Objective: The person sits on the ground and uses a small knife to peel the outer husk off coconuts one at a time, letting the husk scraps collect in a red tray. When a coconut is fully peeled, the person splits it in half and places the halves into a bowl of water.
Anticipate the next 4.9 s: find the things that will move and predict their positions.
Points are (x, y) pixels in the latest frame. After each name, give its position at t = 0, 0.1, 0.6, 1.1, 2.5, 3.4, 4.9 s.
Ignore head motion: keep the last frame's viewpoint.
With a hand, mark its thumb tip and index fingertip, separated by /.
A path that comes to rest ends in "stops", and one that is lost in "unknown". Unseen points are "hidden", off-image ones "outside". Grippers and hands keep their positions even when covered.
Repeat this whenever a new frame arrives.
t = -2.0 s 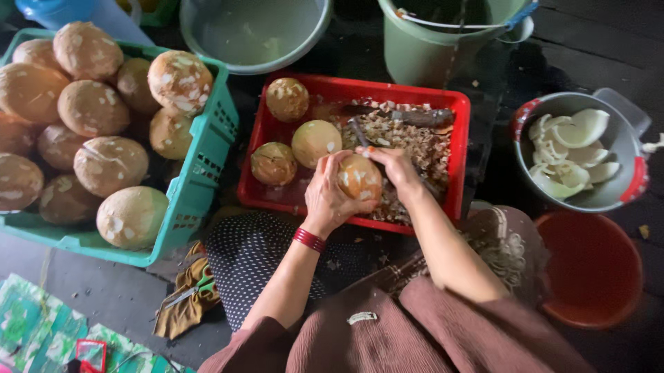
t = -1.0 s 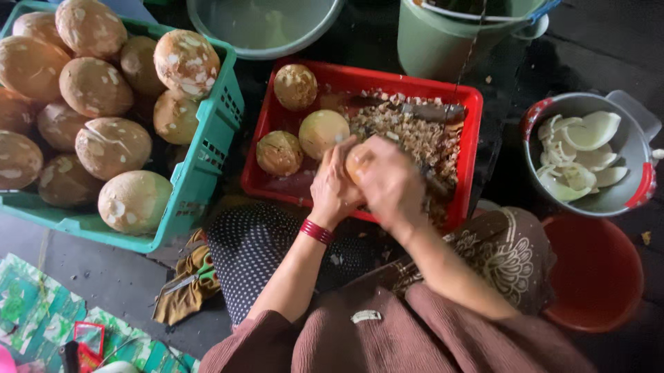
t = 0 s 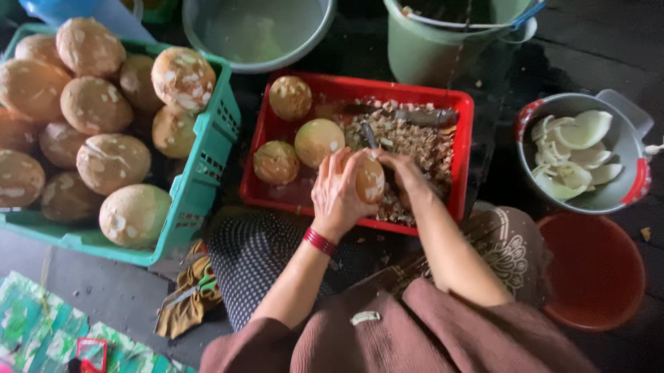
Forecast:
small dark-handled knife: (371, 142) (373, 142) (369, 151) (374, 143) (347, 176) (365, 137) (396, 135)
left hand: (376, 205)/(362, 151) (378, 203)/(362, 151) (374, 197)/(352, 151) (372, 199)/(349, 145) (375, 189)/(350, 143) (376, 192)/(357, 149) (301, 128)/(298, 116)
right hand: (374, 152)/(363, 151) (375, 152)/(364, 150) (366, 162)/(363, 163) (374, 159)/(370, 161) (366, 172)/(366, 164) (370, 157)/(364, 151) (395, 140)/(385, 138)

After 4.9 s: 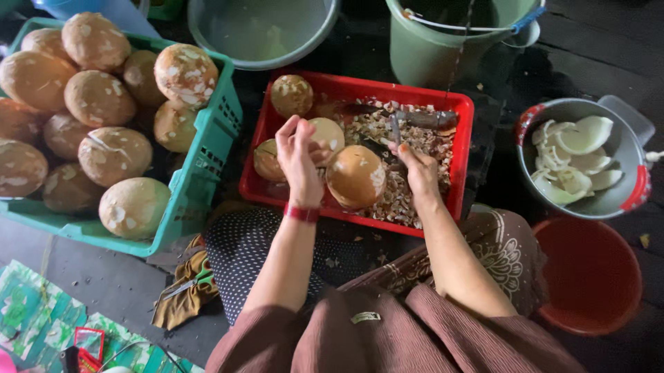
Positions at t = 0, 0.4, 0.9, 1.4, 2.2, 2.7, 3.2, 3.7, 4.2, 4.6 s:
small dark-handled knife: (396, 135) (377, 148) (341, 175) (362, 159) (396, 132) (338, 169) (389, 142) (342, 166) (377, 151) (346, 170)
left hand: (302, 125)/(300, 114) (374, 190)/(350, 143) (376, 189)/(358, 149) (378, 200)/(358, 150) (376, 198)/(357, 142) (375, 186)/(357, 141) (377, 194)/(357, 135) (369, 181)/(359, 139) (378, 197)/(360, 144) (380, 192)/(364, 151)
right hand: (395, 140)/(386, 137) (378, 157)/(369, 156) (366, 173)/(365, 167) (368, 161)/(361, 154) (386, 148)/(380, 146) (358, 162)/(360, 151) (384, 157)/(379, 152) (366, 162)/(369, 154) (373, 158)/(375, 157) (371, 171)/(370, 159)

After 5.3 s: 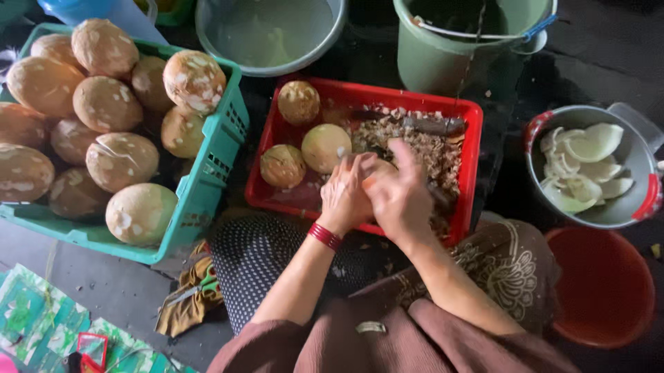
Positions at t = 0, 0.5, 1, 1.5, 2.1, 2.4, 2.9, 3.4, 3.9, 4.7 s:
small dark-handled knife: (378, 158) (396, 144) (355, 177) (394, 147) (363, 169) (345, 181) (389, 155) (385, 149) (381, 142) (382, 148)
left hand: (387, 200)/(372, 154) (379, 199)/(365, 152) (381, 192)/(362, 152) (381, 200)/(357, 150) (380, 194)/(360, 154) (373, 194)/(363, 155) (381, 200)/(361, 148) (381, 201)/(361, 155) (380, 211)/(362, 159) (378, 213)/(366, 156)
right hand: (376, 173)/(377, 158) (396, 158)/(386, 155) (369, 174)/(370, 158) (393, 164)/(382, 160) (369, 176)/(368, 168) (368, 180)/(370, 169) (388, 166)/(385, 160) (379, 178)/(379, 169) (379, 166)/(371, 160) (383, 155)/(375, 152)

